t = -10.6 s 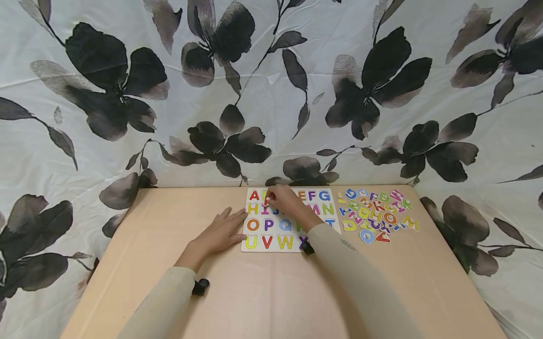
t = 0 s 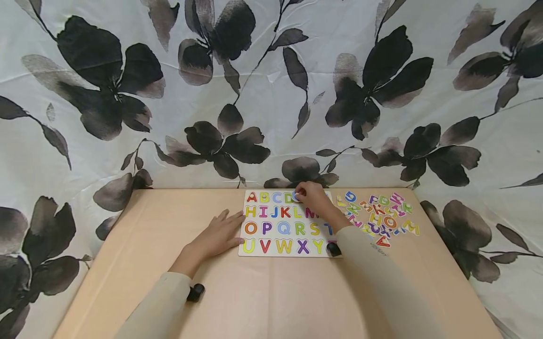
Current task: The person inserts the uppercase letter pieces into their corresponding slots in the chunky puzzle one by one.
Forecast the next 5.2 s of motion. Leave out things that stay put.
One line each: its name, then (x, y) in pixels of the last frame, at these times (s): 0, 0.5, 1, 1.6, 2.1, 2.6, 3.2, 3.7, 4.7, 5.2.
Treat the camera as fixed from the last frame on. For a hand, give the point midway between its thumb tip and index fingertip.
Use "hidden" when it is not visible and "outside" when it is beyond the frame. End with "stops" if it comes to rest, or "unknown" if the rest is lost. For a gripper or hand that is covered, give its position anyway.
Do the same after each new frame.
light blue letter C piece: (296, 196) (278, 197) stops
green letter D piece: (384, 201) (384, 201) (384, 201) (384, 201) (384, 201) (383, 196) (383, 193) (382, 197) (351, 192) (318, 190)
right hand: (294, 195) (276, 196) (273, 194) (292, 193) (334, 193) (374, 186) (384, 195) (385, 198) (353, 192) (316, 191)

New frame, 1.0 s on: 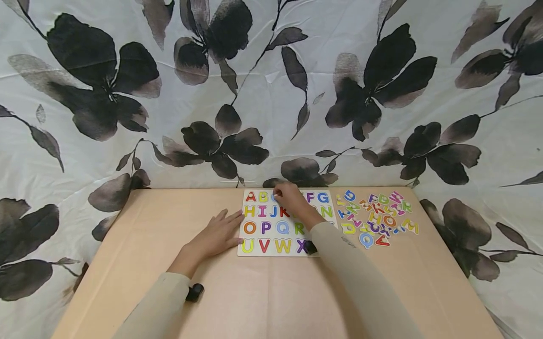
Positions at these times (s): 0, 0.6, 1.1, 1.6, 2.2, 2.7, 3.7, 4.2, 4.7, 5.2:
green letter D piece: (384, 199) (384, 199) (384, 199) (384, 200) (384, 201) (384, 204) (351, 199) (317, 195) (296, 196) (287, 198)
right hand: (272, 197) (291, 197) (335, 197) (377, 192) (387, 201) (388, 203) (354, 197) (316, 195) (294, 196) (285, 198)

